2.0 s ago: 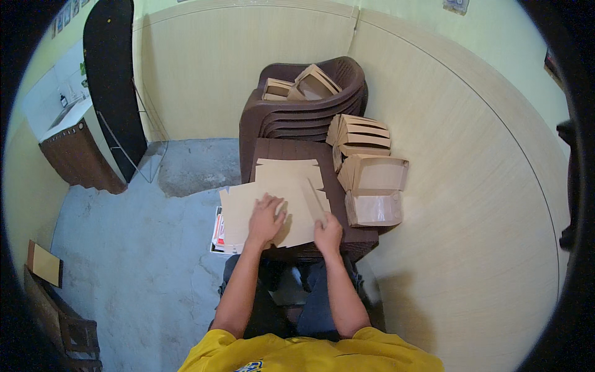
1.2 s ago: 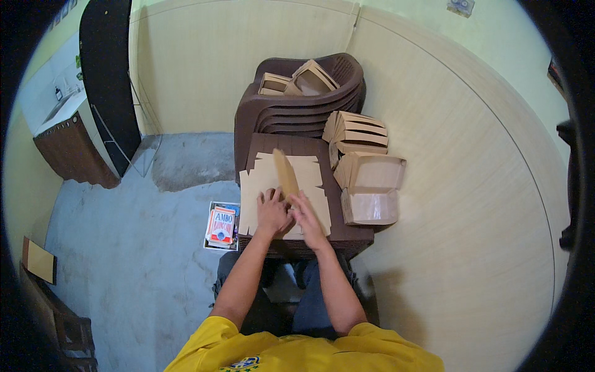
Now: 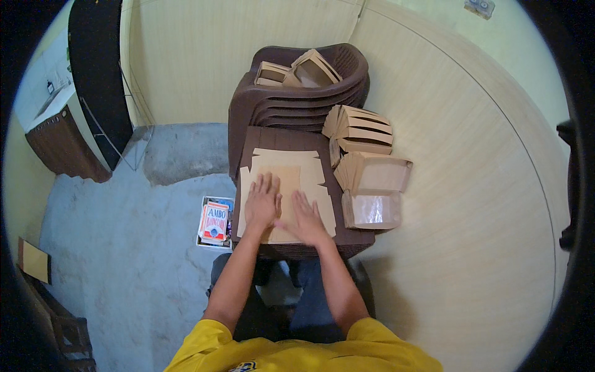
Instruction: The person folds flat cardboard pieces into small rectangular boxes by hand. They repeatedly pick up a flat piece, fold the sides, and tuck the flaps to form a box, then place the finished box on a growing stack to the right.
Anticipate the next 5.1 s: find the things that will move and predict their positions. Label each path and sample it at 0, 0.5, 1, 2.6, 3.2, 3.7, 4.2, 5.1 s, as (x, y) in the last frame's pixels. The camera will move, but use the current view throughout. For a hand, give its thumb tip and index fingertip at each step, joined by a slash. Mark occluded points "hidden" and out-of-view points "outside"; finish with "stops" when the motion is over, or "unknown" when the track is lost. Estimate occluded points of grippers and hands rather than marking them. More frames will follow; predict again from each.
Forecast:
flat brown cardboard box blank: (277, 193) (288, 194) (300, 191) (265, 200) (265, 197) (262, 195) (263, 194) (277, 195)
left hand: (278, 193)/(274, 176) (274, 190)/(274, 178) (287, 208)/(289, 189) (280, 202)/(281, 188) (225, 186)/(213, 175) (235, 191)/(221, 185) (239, 199)/(229, 193) (274, 232)/(269, 217)
right hand: (275, 222)/(297, 191) (321, 214)/(318, 203) (330, 203)/(320, 195) (277, 235)/(294, 212) (289, 202)/(305, 178) (288, 228)/(289, 211) (286, 222)/(283, 204) (297, 207)/(300, 184)

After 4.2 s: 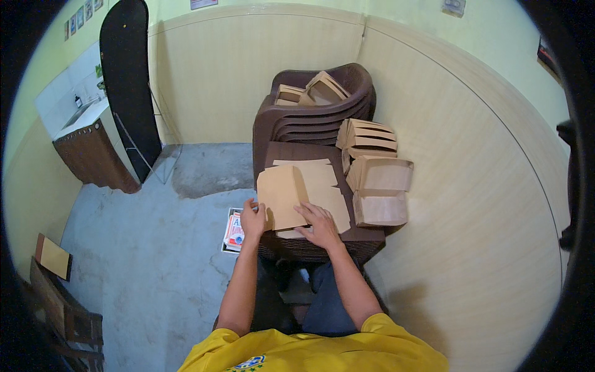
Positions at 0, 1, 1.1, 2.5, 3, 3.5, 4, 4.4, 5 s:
flat brown cardboard box blank: (283, 198) (295, 198) (295, 195) (294, 190) (268, 195) (263, 200) (265, 199) stops
left hand: (262, 203)/(253, 199) (292, 232)/(288, 219) (293, 232)/(289, 219) (284, 225)/(282, 219) (295, 219)/(299, 209) (298, 218)/(299, 207) (301, 218)/(289, 201) (293, 213)/(286, 204) (300, 212)/(299, 199)
right hand: (303, 222)/(300, 205) (313, 209)/(315, 189) (311, 202)/(310, 181) (309, 221)/(313, 217) (303, 199)/(316, 184) (289, 205)/(310, 190) (310, 192)/(323, 181) (315, 208)/(318, 202) (293, 240)/(311, 217)

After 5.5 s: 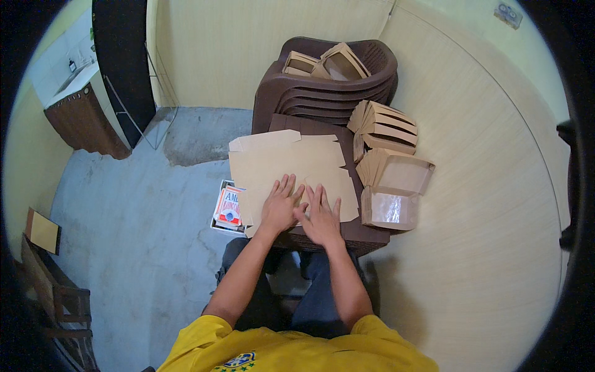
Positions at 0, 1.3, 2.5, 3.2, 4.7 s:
flat brown cardboard box blank: (266, 179) (270, 189) (269, 182) (270, 180) (272, 210)
left hand: (305, 205)/(302, 185) (305, 206)/(293, 173) (308, 191)/(294, 167) (308, 204)/(305, 189) (296, 181)/(295, 166)
right hand: (294, 209)/(312, 186) (310, 198)/(310, 177) (320, 209)/(326, 202) (315, 219)/(337, 198) (301, 181)/(301, 180)

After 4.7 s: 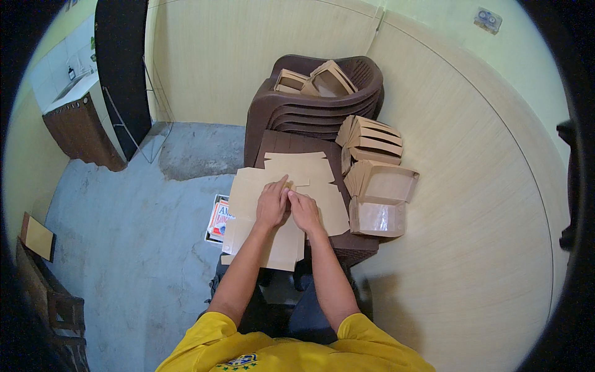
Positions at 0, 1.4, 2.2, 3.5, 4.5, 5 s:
flat brown cardboard box blank: (264, 221) (265, 221) (264, 222) (256, 216) (266, 195) (276, 187)
left hand: (287, 193)/(285, 179) (287, 194)/(286, 185) (293, 190)/(289, 176) (293, 200)/(281, 176) (300, 218)/(300, 205) (300, 211)/(301, 201)
right hand: (291, 193)/(291, 193) (290, 189)/(302, 180) (293, 178)/(298, 170) (316, 193)/(319, 193) (311, 213)/(319, 207) (295, 236)/(311, 213)

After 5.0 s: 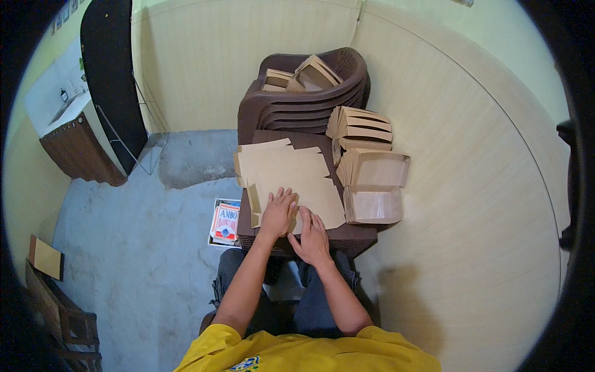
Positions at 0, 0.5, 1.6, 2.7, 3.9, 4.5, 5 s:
flat brown cardboard box blank: (270, 184) (269, 186) (272, 186) (272, 186) (273, 186) (271, 194) (264, 219)
left hand: (296, 206)/(296, 196) (297, 209)/(297, 198) (292, 203)/(285, 184) (292, 204)/(290, 195) (295, 192)/(288, 176) (290, 186)/(284, 182) (291, 200)/(292, 191)
right hand: (293, 231)/(306, 206) (295, 222)/(321, 197) (297, 198)/(295, 193) (292, 219)/(314, 198) (305, 182)/(312, 173) (308, 182)/(324, 172) (305, 196)/(317, 191)

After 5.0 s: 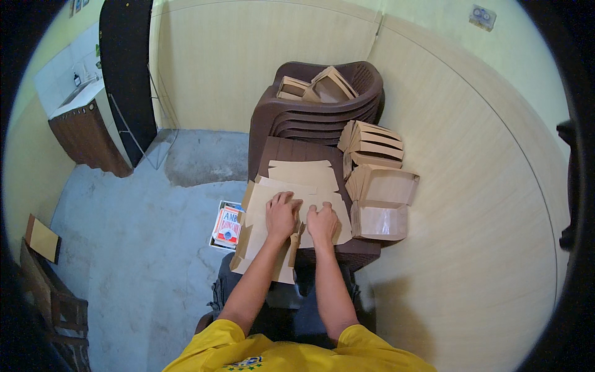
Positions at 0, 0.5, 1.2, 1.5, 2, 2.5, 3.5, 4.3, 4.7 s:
flat brown cardboard box blank: (270, 226) (271, 227) (273, 228) (272, 228) (271, 227) (277, 227) (276, 228) (279, 226) (282, 214)
left hand: (299, 209)/(300, 200) (299, 206)/(297, 195) (299, 210)/(302, 201) (299, 209)/(301, 200) (304, 215)/(301, 201) (305, 201)/(305, 188) (303, 198)/(301, 184) (306, 197)/(295, 184) (307, 181)/(294, 163)
right hand: (312, 206)/(325, 203) (313, 203)/(308, 197) (308, 217)/(312, 212) (303, 206)/(312, 206) (315, 184)/(321, 186) (313, 193)/(316, 182) (309, 195)/(311, 183) (333, 190)/(330, 187) (326, 184)/(322, 181)

